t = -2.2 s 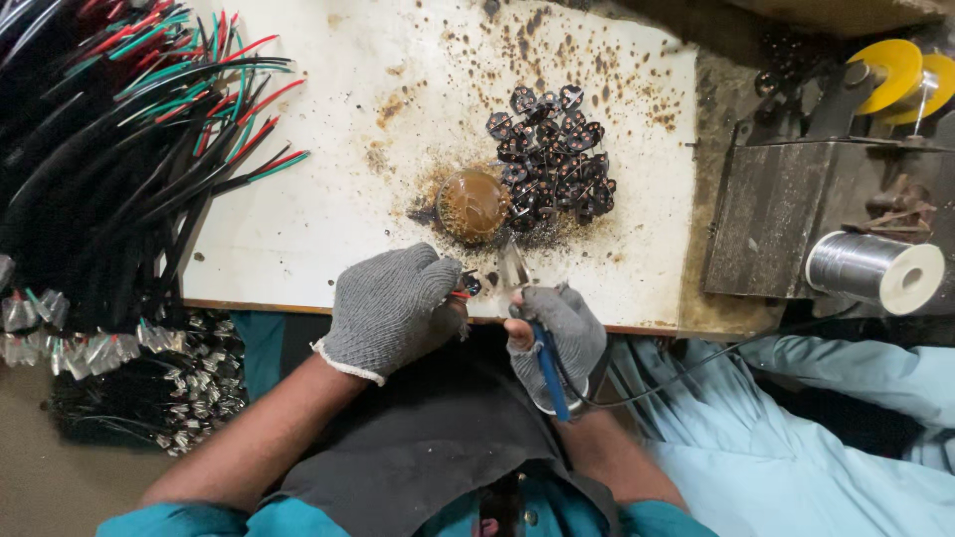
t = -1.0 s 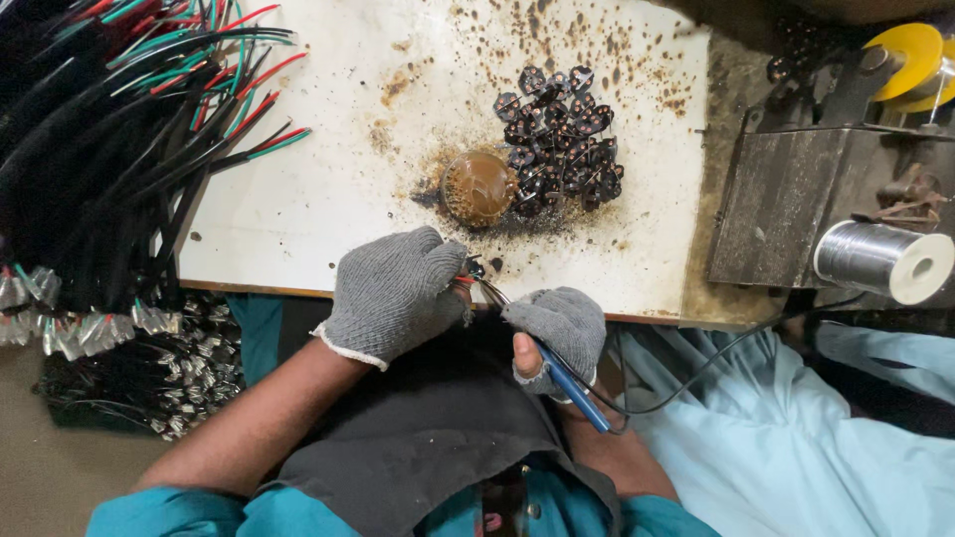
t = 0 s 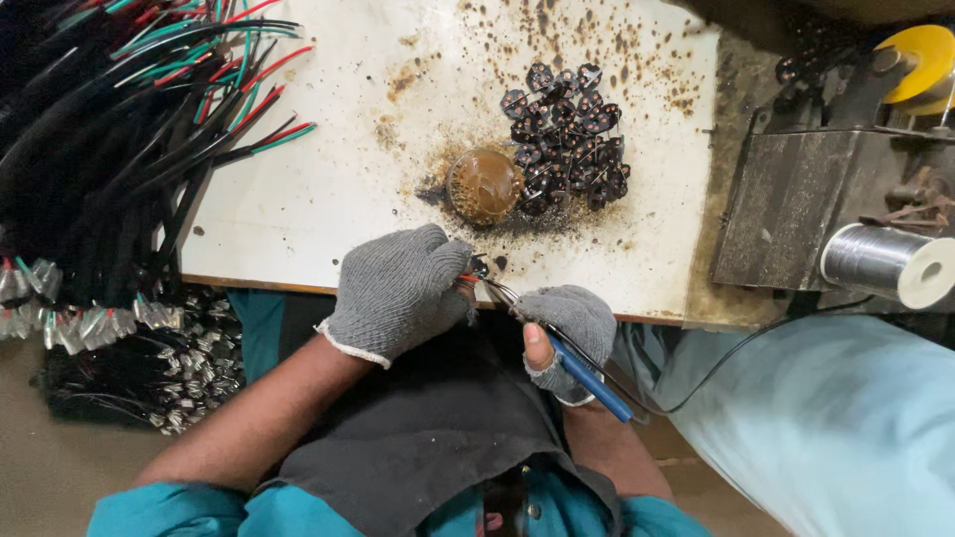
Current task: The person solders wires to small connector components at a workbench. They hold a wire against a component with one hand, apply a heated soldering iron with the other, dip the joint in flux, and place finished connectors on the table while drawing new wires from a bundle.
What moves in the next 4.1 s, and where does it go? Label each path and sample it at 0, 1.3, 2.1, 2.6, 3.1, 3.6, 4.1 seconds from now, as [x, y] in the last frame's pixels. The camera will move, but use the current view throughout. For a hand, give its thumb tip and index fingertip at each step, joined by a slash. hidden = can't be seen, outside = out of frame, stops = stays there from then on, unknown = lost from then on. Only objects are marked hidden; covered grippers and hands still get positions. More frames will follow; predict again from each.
blue-handled soldering iron: [554, 345] [530, 313] [537, 303] [533, 304] [577, 323] [555, 315] [555, 309]
black cable with red and green wires: [464, 277] [467, 280] [469, 280] [467, 274] [452, 289] stops
small round black connector: [477, 267] [479, 268] [479, 268] [475, 263] [476, 252] [471, 240] [453, 241]
left hand: [463, 284]/[457, 267] [463, 285]/[457, 271] [470, 290]/[460, 273] [459, 298]/[459, 267] [458, 299]/[455, 288] [469, 310]/[464, 298] [469, 318]/[458, 312]
right hand: [525, 326]/[528, 307] [493, 288]/[492, 277] [499, 293]/[493, 281] [495, 288]/[492, 277] [495, 321]/[538, 292] [480, 306]/[498, 304] [489, 308]/[539, 290]

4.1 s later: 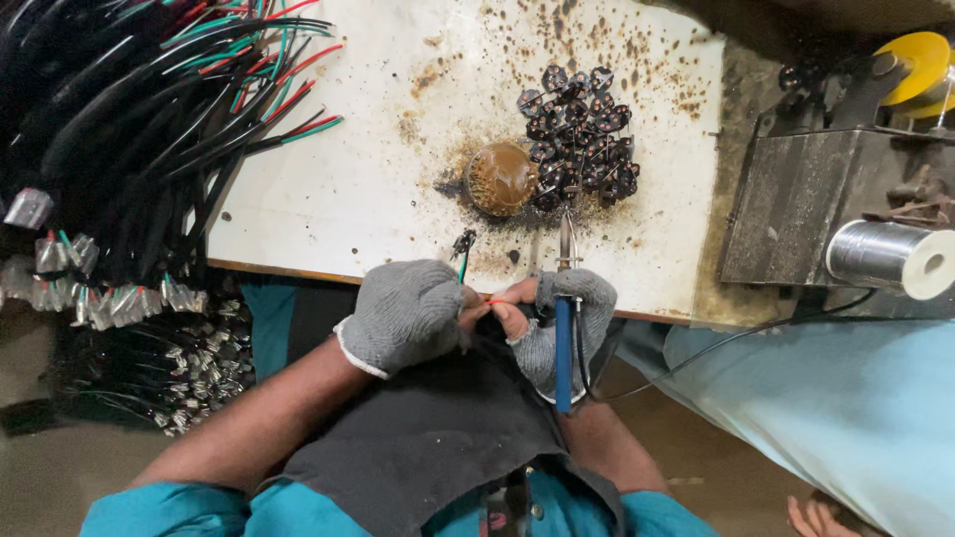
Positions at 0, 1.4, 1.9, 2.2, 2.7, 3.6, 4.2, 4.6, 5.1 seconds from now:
blue-handled soldering iron: [564, 307] [584, 289] [563, 315] [573, 313] [534, 309] [532, 305] [542, 337] [541, 349] [522, 360]
black cable with red and green wires: [466, 292] [429, 192] [427, 295] [456, 314] [464, 346] [469, 275] stops
small round black connector: [466, 240] [430, 134] [474, 261] [500, 281] [493, 279] [480, 275] stops
left hand: [479, 316]/[469, 309] [457, 202]/[438, 195] [441, 323]/[432, 318] [467, 341]/[462, 340] [465, 362]/[455, 345] [466, 286]/[457, 274] [471, 280]/[459, 274] [472, 285]/[462, 276] [469, 289]/[460, 275]
right hand: [500, 306]/[549, 289] [527, 268]/[576, 263] [494, 306]/[514, 272] [496, 303]/[517, 276] [494, 296]/[496, 280] [478, 292]/[492, 265] [506, 346]/[521, 301] [515, 339]/[521, 316] [504, 345]/[502, 335]

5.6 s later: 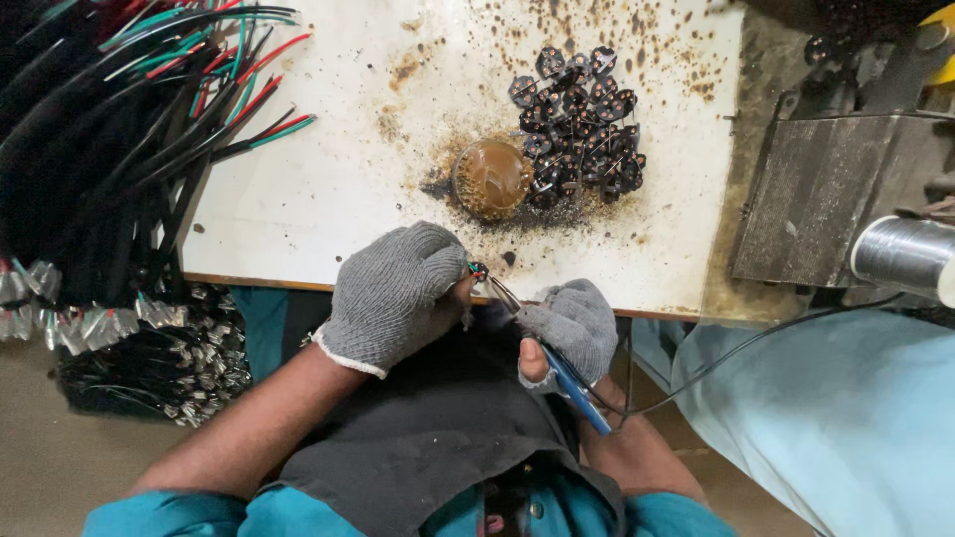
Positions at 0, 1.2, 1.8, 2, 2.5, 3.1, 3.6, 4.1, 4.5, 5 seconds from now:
blue-handled soldering iron: [546, 352] [532, 357] [616, 284] [636, 236] [593, 293] [558, 260] [557, 269] [539, 276] [558, 265] [549, 297]
black cable with red and green wires: [466, 273] [468, 273] [467, 267] [467, 262] [470, 262] [470, 261] [476, 261] [476, 262] [478, 261] [466, 243]
small round black connector: [477, 272] [479, 271] [479, 269] [478, 265] [478, 265] [478, 265] [479, 266] [481, 267] [481, 265] [475, 247]
small round black connector: hidden hidden hidden hidden [537, 262] [526, 240] [516, 248] [504, 252] [525, 243] [523, 244]
left hand: [466, 283]/[455, 271] [465, 287]/[455, 273] [467, 275]/[457, 268] [469, 277]/[455, 269] [471, 275]/[456, 266] [471, 274]/[455, 264] [470, 276]/[458, 268] [470, 276]/[456, 271] [471, 273]/[457, 266] [467, 255]/[452, 247]
right hand: [516, 338]/[518, 317] [507, 343]/[504, 328] [579, 275]/[607, 238] [579, 213]/[638, 194] [546, 270]/[570, 260] [524, 243]/[536, 227] [518, 257]/[520, 245] [499, 258]/[508, 244] [525, 255]/[539, 237] [521, 275]/[523, 273]

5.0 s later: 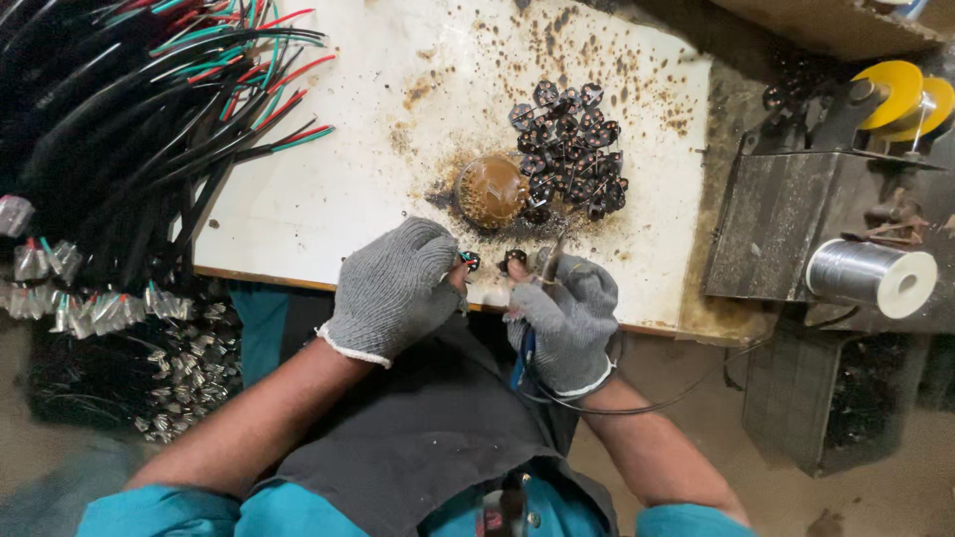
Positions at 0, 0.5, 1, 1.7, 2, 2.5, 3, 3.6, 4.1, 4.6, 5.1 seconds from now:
blue-handled soldering iron: [537, 310] [543, 321] [505, 314] [492, 315] [489, 313] [494, 315] [574, 303] [549, 300] [554, 287] [543, 295] [539, 294]
black cable with red and green wires: [458, 261] [460, 267] [462, 266] [460, 267] [460, 265] [437, 269] [467, 62] outside stops
small round black connector: [470, 261] [472, 265] [471, 263] [471, 263] [472, 262] [470, 266] outside hidden hidden hidden hidden
small round black connector: [515, 260] [515, 266] [515, 266] [515, 266] [515, 266] [515, 266] [510, 265] [503, 272] [505, 269] [498, 271] [496, 264]
left hand: [462, 268]/[449, 260] [461, 272]/[450, 266] [459, 272]/[449, 268] [456, 274]/[447, 269] [457, 275]/[448, 270] [425, 296]/[423, 267] [486, 178]/[490, 81] outside/[789, 532] [490, 412]/[527, 367] [210, 184]/[170, 153] [168, 143]/[144, 133]
right hand: [512, 289]/[514, 286] [512, 293]/[507, 265] [485, 290]/[478, 259] [474, 297]/[476, 288] [477, 301]/[472, 284] [480, 299]/[477, 276] [548, 270]/[553, 264] [510, 283]/[514, 262] [496, 281]/[519, 260] [487, 277]/[517, 268] [488, 275]/[516, 265]

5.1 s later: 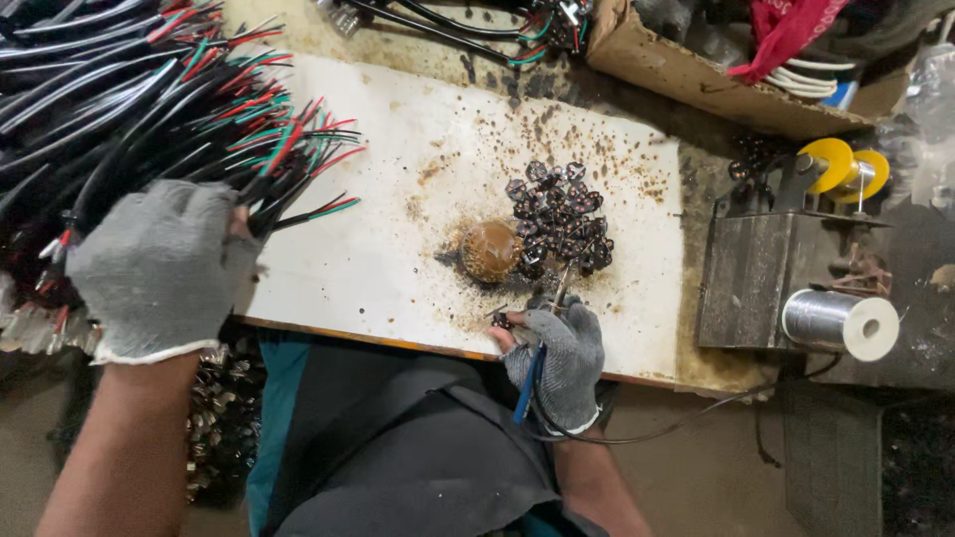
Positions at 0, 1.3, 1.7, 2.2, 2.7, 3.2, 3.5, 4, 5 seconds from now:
blue-handled soldering iron: [540, 348] [562, 391] [561, 406] [567, 384] [565, 377] [567, 354] [553, 361] [545, 355] [542, 417]
small round black connector: [500, 319] [499, 322] [499, 322] [499, 322] [499, 322] [498, 326] [495, 334] [499, 326] [484, 338]
black cable with red and green wires: [261, 186] [478, 379] [481, 376] [464, 371] [470, 364] [431, 259] [435, 264] [436, 256] [470, 341]
left hand: [230, 217]/[214, 210] [477, 399]/[471, 379] [468, 380]/[468, 372] [469, 391]/[473, 354] [479, 384]/[468, 366] [455, 273]/[440, 266] [459, 275]/[442, 266] [463, 265]/[443, 256] [474, 350]/[461, 345]
right hand: [493, 330]/[518, 320] [491, 378]/[503, 374] [488, 383]/[503, 381] [493, 378]/[517, 368] [498, 372]/[538, 352] [516, 325]/[546, 325] [509, 330]/[516, 328] [493, 331]/[519, 326] [516, 398]/[524, 386]

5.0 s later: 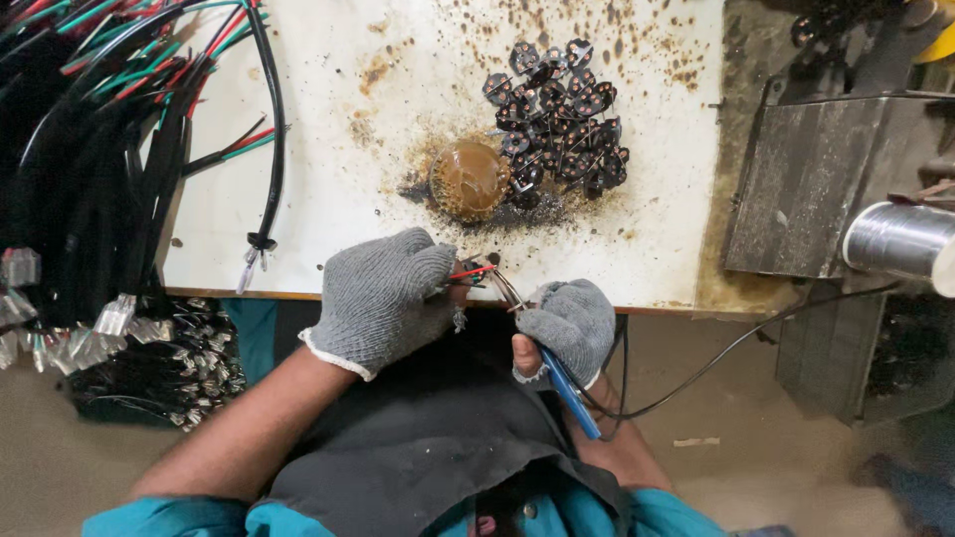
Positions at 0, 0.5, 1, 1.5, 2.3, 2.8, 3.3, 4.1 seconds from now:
blue-handled soldering iron: [543, 352] [539, 354] [530, 358] [545, 356] [535, 358] [548, 348] [542, 343] [571, 309]
right hand: [513, 333]/[522, 319] [509, 338]/[511, 317] [508, 348]/[503, 328] [521, 338]/[517, 315] [510, 345]/[506, 325] [522, 332]/[523, 307] [511, 324]/[516, 305] [529, 305]/[546, 290]

